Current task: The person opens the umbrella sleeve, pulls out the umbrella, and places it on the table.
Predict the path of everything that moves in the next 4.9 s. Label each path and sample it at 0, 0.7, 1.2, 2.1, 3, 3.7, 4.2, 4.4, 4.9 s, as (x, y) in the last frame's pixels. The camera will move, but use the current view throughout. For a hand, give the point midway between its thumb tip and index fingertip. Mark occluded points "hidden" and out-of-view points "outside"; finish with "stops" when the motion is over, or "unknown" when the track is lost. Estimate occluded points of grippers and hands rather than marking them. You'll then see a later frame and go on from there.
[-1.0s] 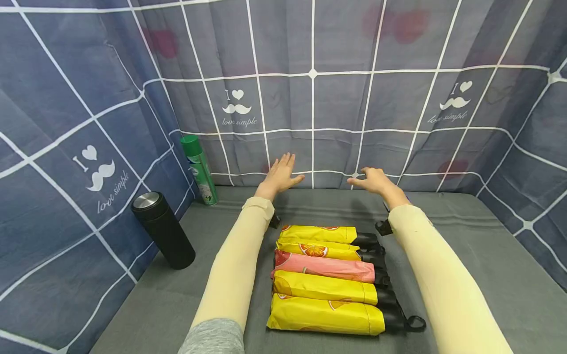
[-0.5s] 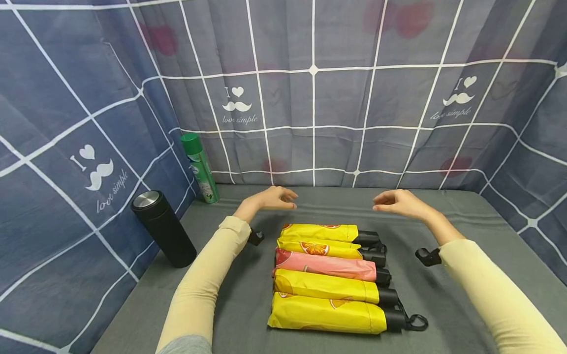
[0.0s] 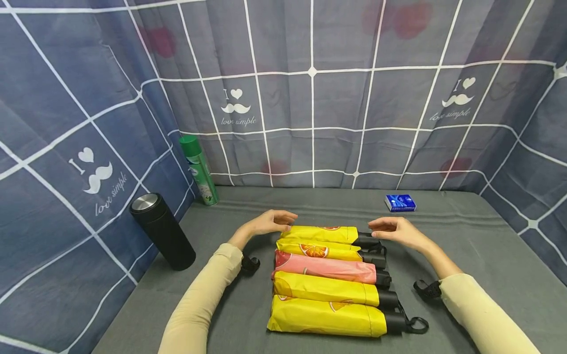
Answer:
yellow umbrella sleeve: (320, 234) (320, 234) (321, 234) (320, 225) (316, 220) (297, 217) (287, 219) (282, 219) (271, 221)
black and yellow folded umbrella: (366, 239) (367, 239) (368, 238) (370, 230) (373, 225) (369, 223) (375, 226) (377, 228) (383, 231)
left hand: (291, 224) (296, 235) (301, 235) (296, 221) (281, 214) (264, 211) (254, 212) (249, 213) (241, 215)
right hand: (372, 231) (368, 240) (362, 241) (363, 230) (377, 226) (395, 224) (408, 229) (413, 232) (421, 233)

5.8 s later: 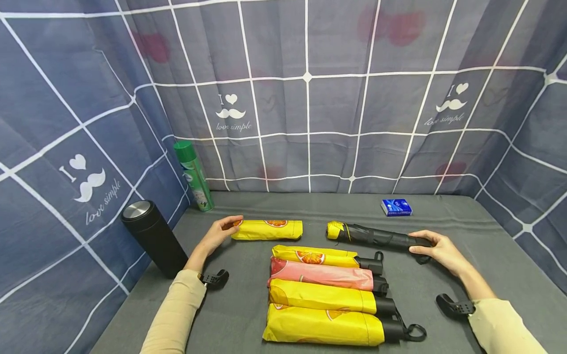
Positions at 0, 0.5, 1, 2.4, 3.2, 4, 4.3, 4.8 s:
yellow umbrella sleeve with orange-slice print: (315, 256) (315, 256) (315, 256) (313, 242) (318, 235) (300, 230) (288, 230) (273, 230)
black and yellow folded umbrella: (369, 265) (369, 265) (369, 265) (367, 251) (383, 238) (380, 237) stops
left hand: (237, 222) (263, 228) (288, 252) (289, 236) (284, 231) (265, 225) (255, 225) (239, 226)
right hand: (411, 242) (411, 240) (418, 232) (372, 243) (373, 240) (390, 239) (402, 240) (413, 244)

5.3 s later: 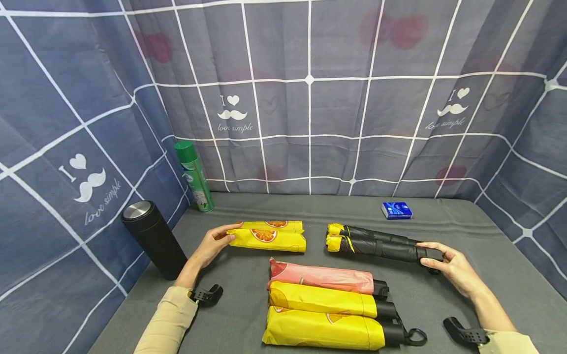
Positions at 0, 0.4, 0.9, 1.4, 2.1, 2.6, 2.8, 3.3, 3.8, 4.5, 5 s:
pink umbrella sleeve: (322, 276) (322, 276) (322, 276) (322, 276) (321, 277) (322, 276) (322, 275) (315, 265) (315, 249) (320, 246) (307, 243)
black and pink folded umbrella: (381, 288) (381, 288) (381, 288) (381, 288) (380, 288) (380, 288) (380, 288) (375, 284) (379, 255) (389, 253) (385, 250)
left hand: (234, 233) (233, 230) (232, 237) (238, 232) (284, 277) (288, 275) (289, 272) (282, 255) (278, 242) (279, 238) (267, 236)
right hand: (420, 254) (416, 254) (413, 256) (414, 260) (418, 256) (408, 254) (399, 257) (378, 258) (374, 258) (374, 253) (387, 249)

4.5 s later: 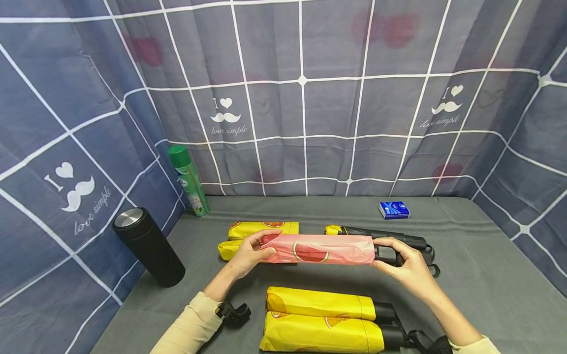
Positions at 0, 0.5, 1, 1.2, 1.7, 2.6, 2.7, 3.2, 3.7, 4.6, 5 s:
pink umbrella sleeve: (317, 249) (304, 246) (284, 246) (276, 247) (264, 255) (262, 261) (261, 261) (261, 266) stops
black and pink folded umbrella: (387, 254) (383, 251) (386, 252) (388, 251) (389, 258) (382, 266) stops
left hand: (275, 242) (263, 240) (246, 244) (238, 247) (230, 253) (231, 254) (231, 254) (224, 245) (258, 263) (288, 306) (289, 304)
right hand: (372, 255) (385, 250) (408, 252) (418, 254) (430, 262) (420, 268) (419, 268) (415, 270) (415, 274) (418, 272) (427, 264)

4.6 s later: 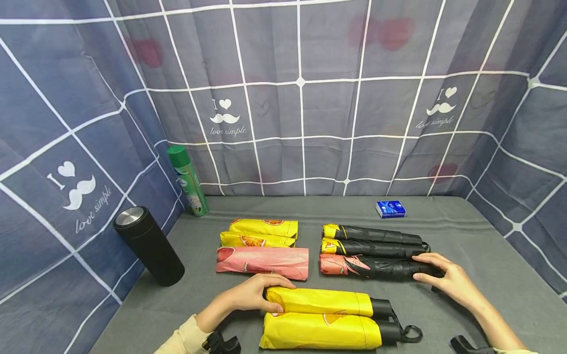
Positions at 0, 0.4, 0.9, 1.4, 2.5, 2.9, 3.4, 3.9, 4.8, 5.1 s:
yellow umbrella sleeve: (319, 301) (319, 300) (317, 275) (319, 269) (317, 265) (316, 265) (305, 266) (292, 267) (262, 270) (259, 275)
black and yellow folded umbrella: (381, 308) (380, 307) (385, 281) (394, 272) (395, 269) (397, 269) (397, 271) (396, 273) (390, 278) (389, 281)
left hand: (287, 303) (288, 301) (282, 276) (283, 269) (278, 263) (274, 261) (263, 263) (250, 263) (224, 267) (222, 271)
right hand: (415, 269) (423, 261) (395, 270) (385, 274) (388, 271) (388, 271) (402, 273) (414, 276) (432, 285) (432, 287)

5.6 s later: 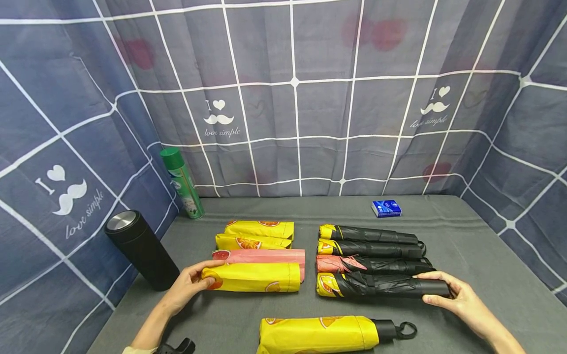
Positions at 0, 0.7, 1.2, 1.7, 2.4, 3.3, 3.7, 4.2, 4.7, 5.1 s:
yellow umbrella sleeve: (251, 277) (249, 279) (248, 286) (245, 290) stops
yellow umbrella sleeve: (318, 334) (318, 334) (318, 334) (318, 334) (319, 334) (317, 328) (312, 313) (315, 315) (315, 315) (306, 310)
black folded umbrella with ring handle: (385, 330) (385, 330) (385, 330) (385, 330) (386, 331) (384, 329) (387, 309) (395, 311) (396, 312) (399, 307)
left hand: (214, 274) (214, 274) (211, 271) (259, 304) (287, 339) (283, 329) (276, 315) (275, 317) (274, 314) (262, 307)
right hand: (422, 289) (415, 289) (416, 291) (415, 289) (414, 289) (410, 288) (393, 309) (379, 315) (376, 318) (389, 309)

